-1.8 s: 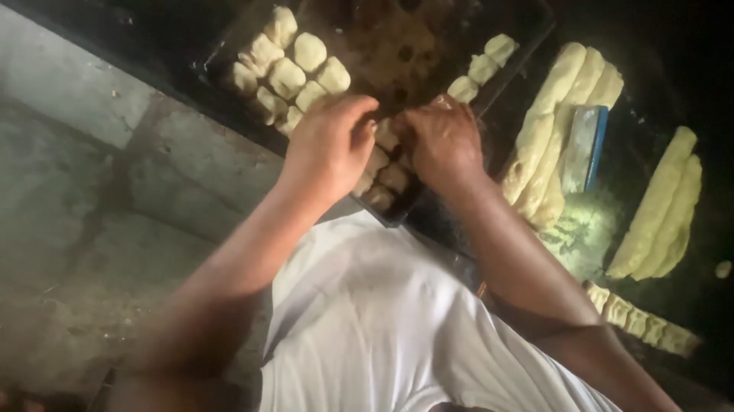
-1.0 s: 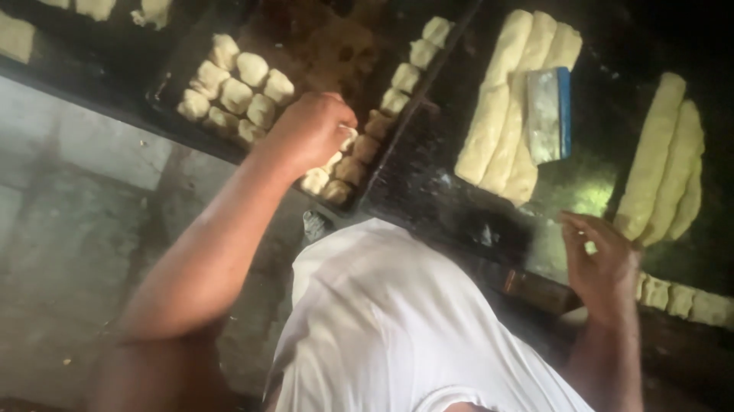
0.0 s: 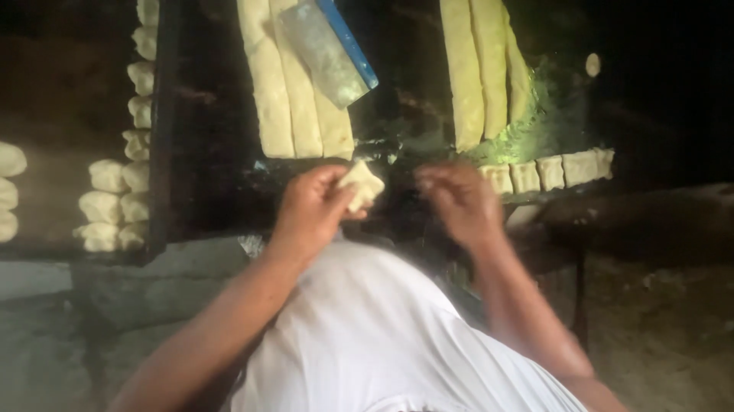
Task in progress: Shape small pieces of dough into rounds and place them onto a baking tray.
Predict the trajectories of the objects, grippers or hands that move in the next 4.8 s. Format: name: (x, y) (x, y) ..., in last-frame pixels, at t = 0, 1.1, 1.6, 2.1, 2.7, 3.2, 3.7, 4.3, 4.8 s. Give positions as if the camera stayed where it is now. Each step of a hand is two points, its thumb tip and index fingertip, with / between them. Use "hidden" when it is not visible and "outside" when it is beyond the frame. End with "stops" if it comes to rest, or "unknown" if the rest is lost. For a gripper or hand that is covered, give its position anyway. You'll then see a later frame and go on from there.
small dough piece: (360, 185) (286, 207) (275, 210) (292, 211) (251, 211) (175, 234) (107, 181) (140, 161) (134, 159)
small dough piece: (497, 180) (497, 180) (497, 180) (497, 180) (497, 180) (497, 180) (497, 180) (497, 180) (489, 213)
left hand: (362, 189)/(368, 183) (304, 227)/(304, 203) (274, 197)/(290, 193) (292, 228)/(274, 198) (258, 216)/(267, 193) (180, 251)/(142, 197) (90, 191)/(80, 165) (125, 160)/(138, 149) (395, 222)/(393, 182)
right hand: (430, 187)/(422, 176) (310, 182)/(310, 148) (312, 216)/(298, 204) (313, 188)/(308, 174) (288, 241)/(280, 221) (195, 221)/(184, 213) (193, 127)/(177, 111) (530, 174)/(525, 161) (502, 218)/(504, 207)

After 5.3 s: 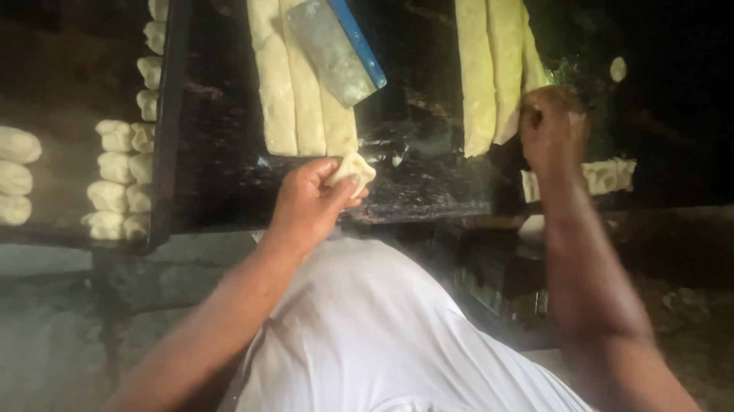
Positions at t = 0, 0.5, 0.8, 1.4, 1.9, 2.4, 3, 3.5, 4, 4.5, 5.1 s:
small dough piece: (351, 174) (344, 188) (322, 185) (291, 188) (265, 184) (191, 207) (115, 128) (147, 112) (143, 107) (140, 101) (140, 101)
small dough piece: (531, 185) (531, 185) (531, 185) (531, 185) (531, 185) (531, 185) (531, 185) (531, 185) (531, 185) (531, 185) (400, 180)
thin dough strip: (533, 66) (530, 86) stops
left hand: (354, 181)/(359, 171) (343, 197)/(348, 190) (336, 197)/(332, 190) (300, 195)/(290, 194) (272, 190)/(287, 163) (195, 207)/(165, 155) (108, 133)/(104, 113) (146, 111)/(151, 96) (165, 89)/(150, 49) (394, 196)/(396, 168) (407, 182)/(406, 168)
right hand: (533, 100)/(528, 103) (378, 186)/(373, 174) (337, 175)/(336, 160) (317, 163)/(310, 134) (310, 199)/(289, 186) (227, 205)/(196, 192) (166, 81)/(159, 67) (419, 150)/(415, 142) (566, 190)/(568, 173) (561, 183)/(571, 168) (485, 179)/(485, 167)

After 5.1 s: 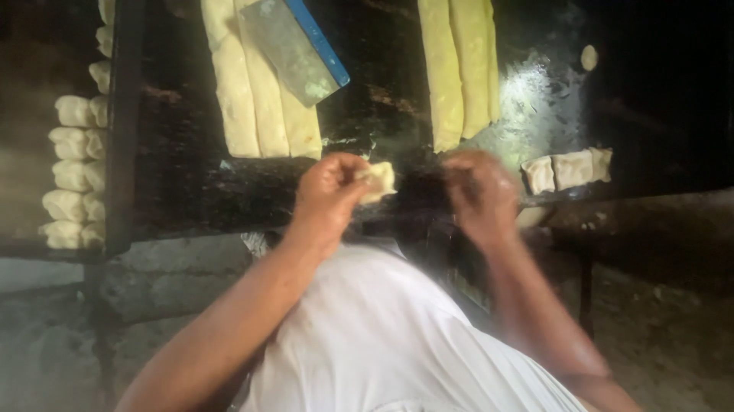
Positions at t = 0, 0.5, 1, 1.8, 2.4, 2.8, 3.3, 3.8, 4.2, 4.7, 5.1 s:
small dough piece: (376, 181) (341, 178) (302, 176) (420, 105) (414, 152) (370, 154) (348, 164) (299, 172) (255, 179) (148, 82) (141, 93)
thin dough strip: (493, 74) (515, 111) (551, 138) (368, 58) (355, 73) stops
left hand: (374, 181)/(373, 167) (339, 187)/(335, 172) (290, 184)/(293, 166) (415, 117)/(412, 102) (422, 179)/(423, 161) (358, 159)/(374, 154) (324, 190)/(310, 192) (247, 203)/(265, 177) (205, 213)/(210, 205) (12, 171)/outside (63, 102)/(66, 92)
right hand: (452, 175)/(450, 163) (525, 165)/(515, 154) (615, 145)/(609, 141) (420, 164)/(413, 152) (431, 148)/(428, 116) (365, 200)/(369, 164) (323, 174)/(307, 150) (263, 234)/(253, 206) (175, 191)/(132, 167) (87, 81)/(90, 74) (158, 108)/(129, 88)

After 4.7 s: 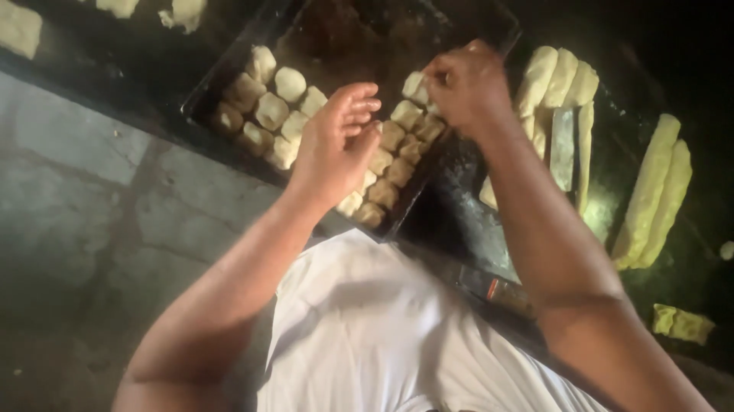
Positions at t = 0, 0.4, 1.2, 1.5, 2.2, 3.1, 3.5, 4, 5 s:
small dough piece: (417, 88) (417, 91) hidden hidden hidden hidden hidden hidden (398, 67)
small dough piece: (663, 319) (663, 319) (661, 328) (660, 331) (592, 176) (586, 233) (582, 241) (596, 255) (420, 87)
thin dough strip: (585, 154) (585, 154) (585, 154) (585, 154) (595, 130) (569, 171) stops
left hand: (375, 126)/(371, 85) (408, 89)/(409, 81) (406, 60)/(401, 67) (514, 140)/(518, 123) (621, 200)/(619, 164) (610, 255)/(613, 247) (609, 241)/(611, 232) (605, 272)/(602, 249) (398, 130)/(371, 56)
right hand: (424, 80)/(425, 75) (484, 130)/(472, 106) (666, 310)/(664, 284) (683, 341)/(697, 342) (596, 215)/(594, 207) (619, 243)/(619, 224) (588, 263)/(604, 251) (611, 261)/(611, 248) (434, 85)/(441, 72)

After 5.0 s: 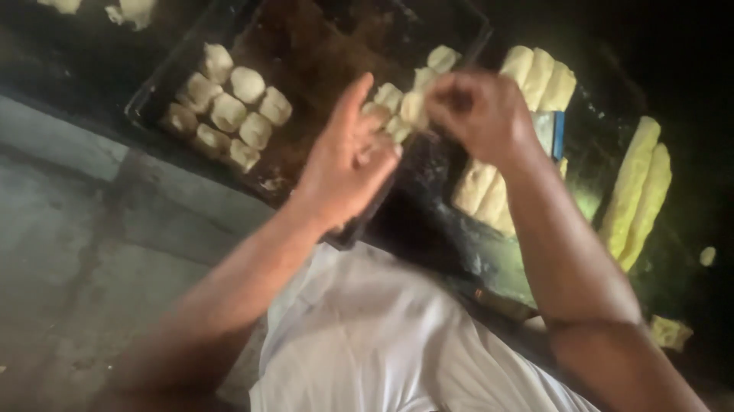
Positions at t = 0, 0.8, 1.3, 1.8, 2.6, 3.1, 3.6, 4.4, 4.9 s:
small dough piece: (414, 109) (386, 78) (407, 80) (434, 84) stops
small dough piece: (665, 332) (665, 332) (653, 345) (527, 295) (502, 296) (481, 264) (445, 234) (390, 44) hidden
left hand: (395, 151)/(368, 82) (366, 71)/(384, 68) (497, 164)/(521, 147) (532, 293)/(542, 290) (489, 283)/(473, 278) (479, 276)/(476, 236) (443, 237)/(441, 218) (361, 74)/(362, 61) (399, 51)/(411, 53)
right hand: (427, 106)/(433, 94) (538, 228)/(533, 208) (662, 361)/(673, 350) (558, 309)/(568, 293) (549, 333)/(563, 331) (493, 258)/(501, 244) (463, 254)/(462, 253) (431, 39)/(428, 23) (540, 267)/(539, 254)

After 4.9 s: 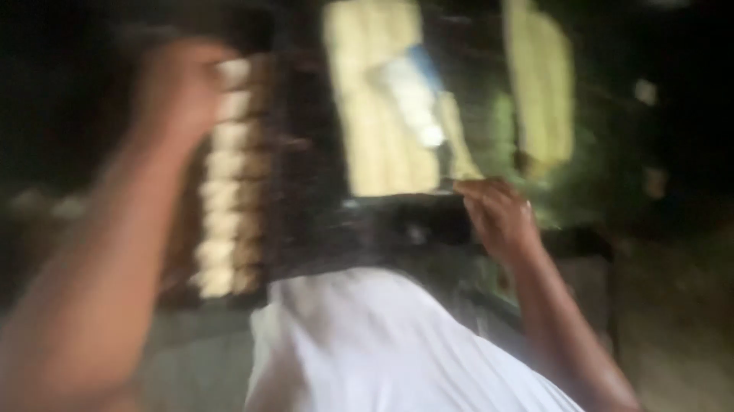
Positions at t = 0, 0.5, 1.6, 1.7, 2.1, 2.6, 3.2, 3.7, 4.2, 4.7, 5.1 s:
small dough piece: (655, 182) (655, 195) (475, 153) (470, 159) (505, 212) (480, 227) (494, 246) (431, 245) (416, 248) (319, 277) (171, 90)
thin dough strip: (456, 137) (456, 137) (461, 170) (456, 174) (460, 173) (460, 173) (460, 173) (434, 166) (435, 159) (435, 159) hidden
left hand: (215, 70)/(231, 63) (220, 109)/(214, 107) (469, 153)/(467, 142) (464, 159)/(465, 150) (506, 227)/(510, 210) (471, 214)/(485, 210) (482, 256)/(469, 256) (419, 248)/(406, 253) (415, 251)/(420, 227) (327, 258)/(320, 240) (205, 285)/(171, 251)
right hand: (463, 197)/(457, 185) (655, 203)/(654, 194) (500, 246)/(502, 246) (508, 250)/(503, 245) (510, 188)/(528, 178) (466, 245)/(483, 219) (498, 232)/(494, 214) (452, 233)/(455, 196) (426, 254)/(430, 245) (333, 253)/(309, 243) (192, 77)/(198, 70)

